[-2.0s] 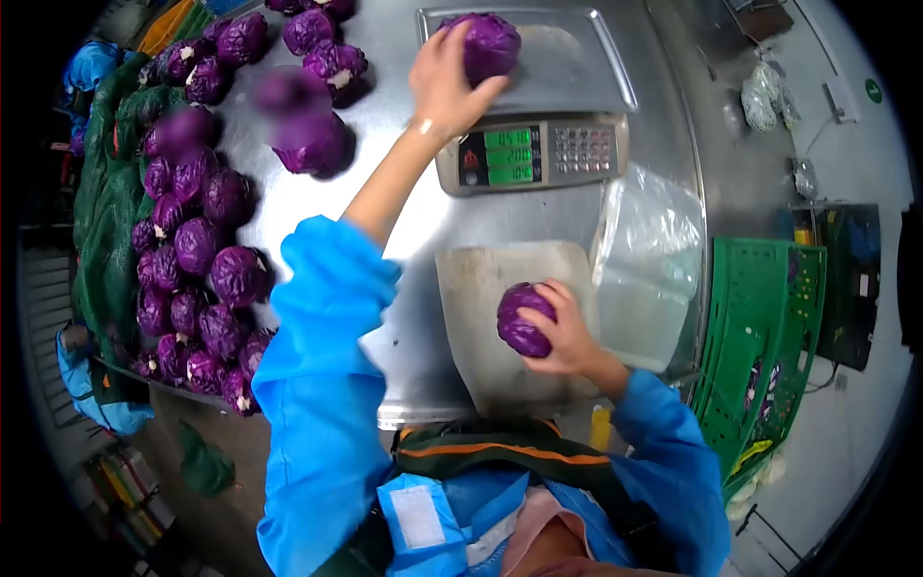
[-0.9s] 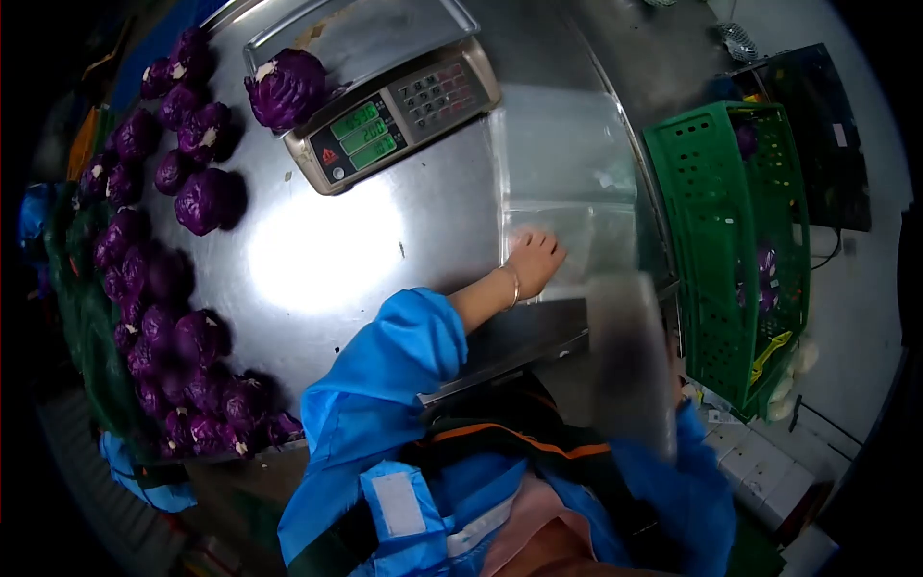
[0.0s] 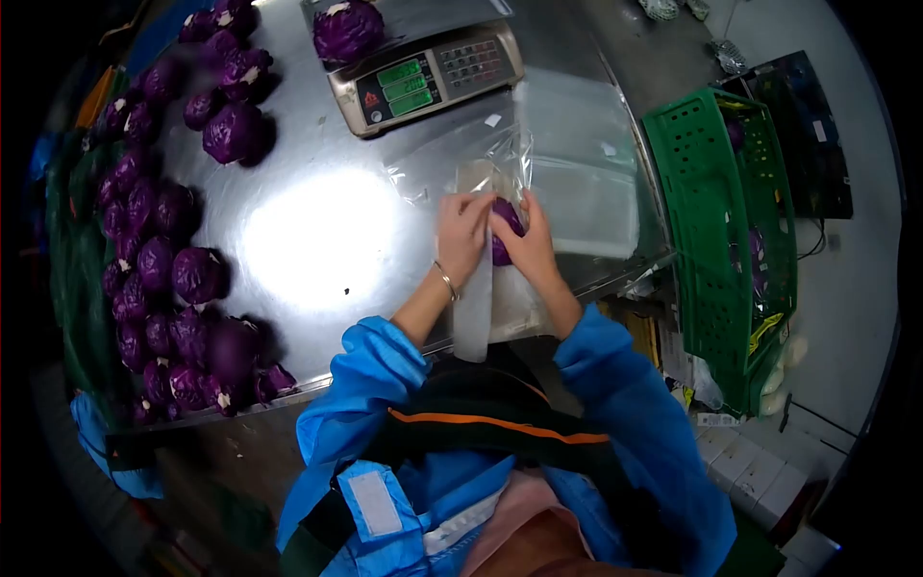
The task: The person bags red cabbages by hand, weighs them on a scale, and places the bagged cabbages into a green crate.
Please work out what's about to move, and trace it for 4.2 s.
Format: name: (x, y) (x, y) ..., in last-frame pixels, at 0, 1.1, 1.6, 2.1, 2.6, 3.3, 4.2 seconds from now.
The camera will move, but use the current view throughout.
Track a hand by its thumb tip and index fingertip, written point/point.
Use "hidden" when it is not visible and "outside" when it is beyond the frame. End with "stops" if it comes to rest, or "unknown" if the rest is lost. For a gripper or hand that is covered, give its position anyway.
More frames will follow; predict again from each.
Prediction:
red cabbage: (503, 232) (471, 276) (455, 285) (407, 242) (377, 181) (402, 213) (402, 213)
stained translucent plastic sheet: (492, 260) (463, 287) (450, 289) (438, 271) (461, 207) (552, 149) (552, 149)
clear plastic bag: (461, 170) (447, 215) (428, 227) (396, 249) (364, 211) (404, 257) (403, 280)
left hand: (483, 210)/(491, 196) (413, 274)/(411, 280) (404, 305)/(398, 307) (355, 290)/(359, 286) (341, 245)/(340, 243) (384, 310)/(382, 319) (377, 347)/(381, 353)
right hand: (502, 219)/(528, 188) (509, 262)/(505, 261) (496, 289)/(495, 280) (485, 275)/(482, 282) (474, 288)/(457, 290) (401, 387)/(394, 382) (419, 381)/(417, 373)

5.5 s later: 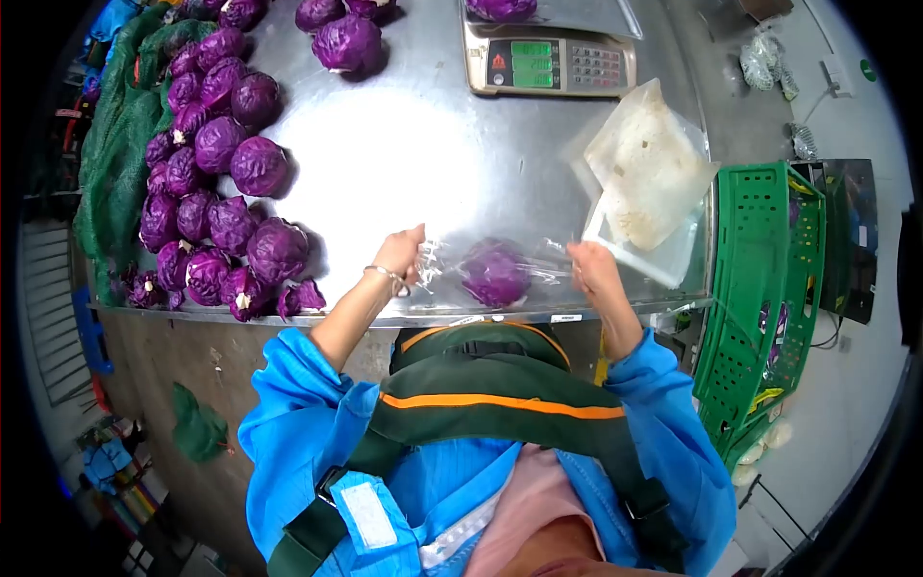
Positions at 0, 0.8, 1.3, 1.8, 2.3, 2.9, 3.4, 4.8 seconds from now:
red cabbage: (495, 273) (750, 262) (788, 214) (795, 210) (795, 210) (795, 210) (795, 210) hidden
red cabbage: (500, 6) (500, 6) (500, 6) outside (528, 219) (608, 252) (643, 357) (537, 227)
stained translucent plastic sheet: (648, 164) (645, 165) (560, 210) (530, 211) (530, 211) (578, 252) (605, 372) (524, 234)
clear plastic bag: (495, 268) (755, 276) (788, 213) (795, 210) (795, 210) (795, 210) (795, 210) hidden
clear plastic bag: hidden hidden hidden hidden hidden hidden (652, 206) (549, 157)
left hand: (420, 226)/(423, 247) (670, 222)/(679, 174) (564, 184)/(549, 165) (526, 11)/outside (534, 258)/(554, 203) (624, 261)/(636, 216) (634, 240)/(650, 231) (507, 200)/(498, 195)
right hand: (569, 244)/(574, 262) (776, 266)/(760, 233) (784, 215)/(774, 210) (659, 219)/(677, 196) (561, 200)/(566, 195) (630, 225)/(611, 217) (676, 355)/(651, 358) (573, 230)/(567, 215)

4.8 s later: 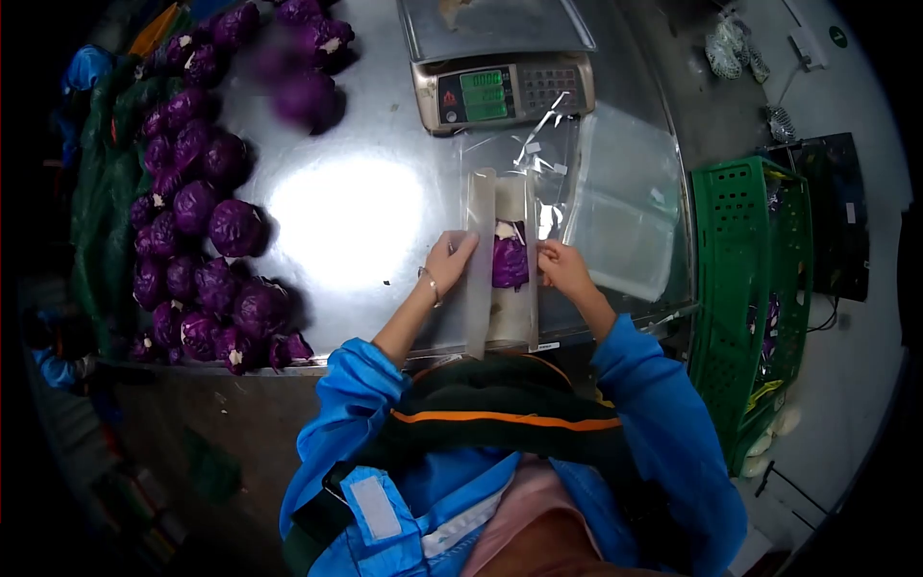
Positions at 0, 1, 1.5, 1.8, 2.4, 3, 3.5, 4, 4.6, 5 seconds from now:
red cabbage: (506, 260) (480, 194) (478, 218) (478, 218) (478, 218) (478, 218) (484, 266) (457, 289) (424, 328) (438, 332)
stained translucent plastic sheet: (500, 263) (515, 195) (695, 180) (632, 168) stops
clear plastic bag: (512, 188) (494, 193) (482, 235) (479, 252) (471, 262) (472, 270) (493, 243) (467, 319) (421, 332) (437, 338)
left hand: (470, 240)/(463, 235) (430, 192)/(421, 200) (427, 308)/(415, 293) (421, 304)/(418, 321) (421, 325)/(418, 334) (354, 330)/(358, 306) (287, 182)/(318, 187) (427, 376)/(414, 327) (357, 321)/(365, 342) (416, 337)/(419, 303)
right hand: (540, 261)/(534, 246) (579, 264)/(559, 255) (657, 344)/(667, 307) (428, 333)/(424, 317) (428, 367)/(436, 360) (612, 417)/(614, 402) (592, 230)/(581, 230) (516, 256)/(507, 258) (479, 289)/(486, 307) (463, 331)/(446, 296)

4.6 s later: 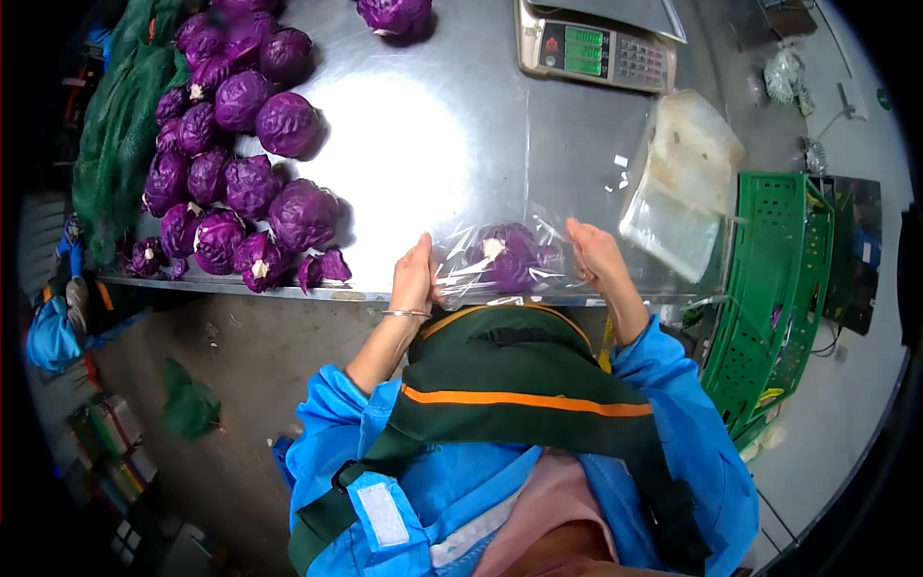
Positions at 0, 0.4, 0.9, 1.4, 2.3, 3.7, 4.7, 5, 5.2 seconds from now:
red cabbage: (505, 257) (510, 266) (755, 286) (806, 214) hidden hidden hidden hidden hidden
red cabbage: (395, 13) (395, 13) (395, 13) (395, 13) (396, 35) (653, 203) (597, 232) (591, 232) (597, 215)
stained translucent plastic sheet: (692, 156) (692, 156) (692, 156) (692, 156) (729, 177) (651, 199) (594, 245) (582, 248) (583, 233)
clear plastic bag: (502, 260) (509, 272) (750, 299) (805, 214) hidden hidden hidden hidden hidden
clear plastic bag: hidden hidden hidden hidden hidden (707, 157) (707, 157) (604, 169) (602, 148)
left hand: (430, 238)/(434, 262) (484, 269)/(494, 233) (763, 300)/(797, 268) (664, 161)/(693, 141) (399, 32)/(383, 28) (626, 232)/(644, 197) (560, 182)/(516, 156) (552, 201)/(546, 199) (548, 221)/(544, 214)
right hand: (567, 226)/(569, 246) (537, 269)/(529, 228) (782, 283)/(764, 256) (798, 236)/(788, 227) (733, 225)/(735, 217) (684, 205)/(648, 195) (645, 200)/(658, 193) (624, 249)/(621, 258) (633, 236)/(623, 238)

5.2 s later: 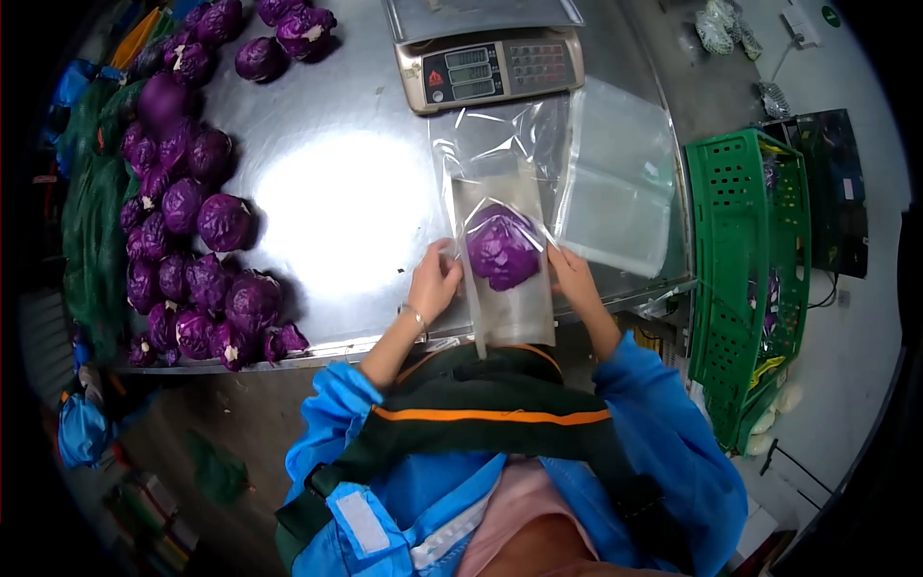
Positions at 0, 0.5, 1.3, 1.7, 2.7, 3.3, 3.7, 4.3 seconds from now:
red cabbage: (503, 248) (488, 190) (460, 223) (443, 259) (443, 259) (461, 270) (443, 317) (736, 244)
stained translucent plastic sheet: (503, 264) (511, 236) (632, 172) (602, 145) stops
clear plastic bag: (498, 176) (492, 200) (483, 240) (469, 268) (477, 274) (483, 248) (449, 308) (719, 252)
left hand: (458, 265)/(455, 258) (421, 211)/(427, 213) (439, 294)/(435, 292) (425, 316)/(422, 323) (405, 323)/(425, 306) (399, 247)/(413, 252) (406, 288)/(404, 277) (825, 292)/(809, 327)
right hand: (555, 256)/(549, 258) (586, 232)/(569, 252) (630, 345)/(637, 304) (445, 347)/(450, 338) (569, 341)/(565, 316) (581, 259)/(569, 272) (492, 318)/(498, 303) (727, 250)/(714, 224)

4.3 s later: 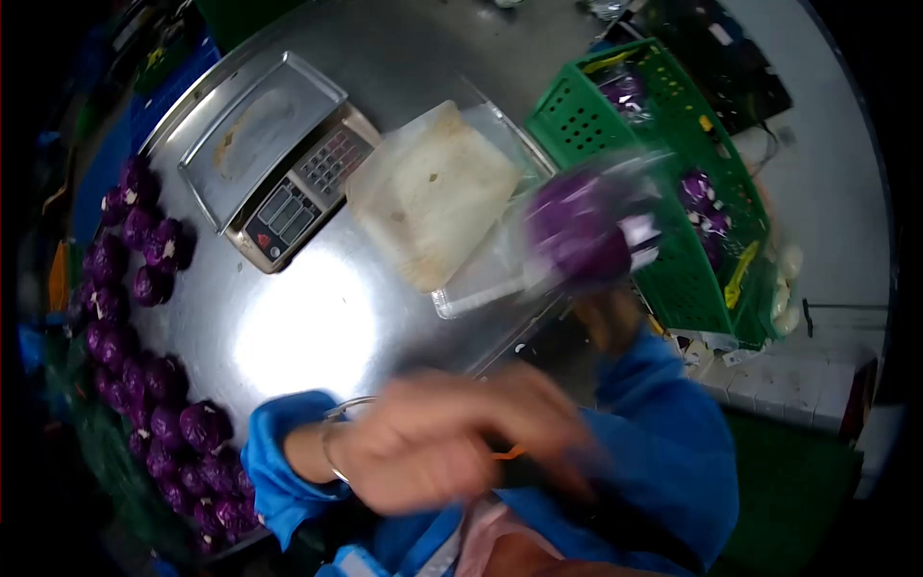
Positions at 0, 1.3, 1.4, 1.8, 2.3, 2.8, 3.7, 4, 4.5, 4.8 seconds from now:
red cabbage: (205, 427) (246, 474) (246, 474) (241, 455) (371, 343) (521, 284) (496, 397) (390, 389) (321, 397) (321, 397)
stained translucent plastic sheet: (433, 193) (380, 299) (380, 325) (406, 316) (355, 346) (542, 278) (502, 385) (398, 387) (370, 395) (370, 395)
clear plastic bag: hidden hidden hidden hidden hidden (436, 224) (416, 291) (350, 305) (310, 319) (311, 316)
left hand: (478, 459)/(579, 431) (267, 473)/(219, 476) (267, 477)/(222, 467) (289, 463)/(240, 407) (290, 373)/(300, 368) (444, 288)/(436, 255) (428, 323)/(429, 312) (371, 353)/(352, 343) (347, 394)/(331, 385) (317, 368)/(330, 371)
right hand: (598, 220)/(567, 204) (381, 389)/(354, 365) (392, 410)/(365, 393) (410, 299)/(415, 270) (407, 306)/(406, 308) (582, 260)/(540, 266) (528, 382)/(520, 341) (423, 350)/(442, 301) (425, 352)/(421, 334) (375, 332)/(380, 331)

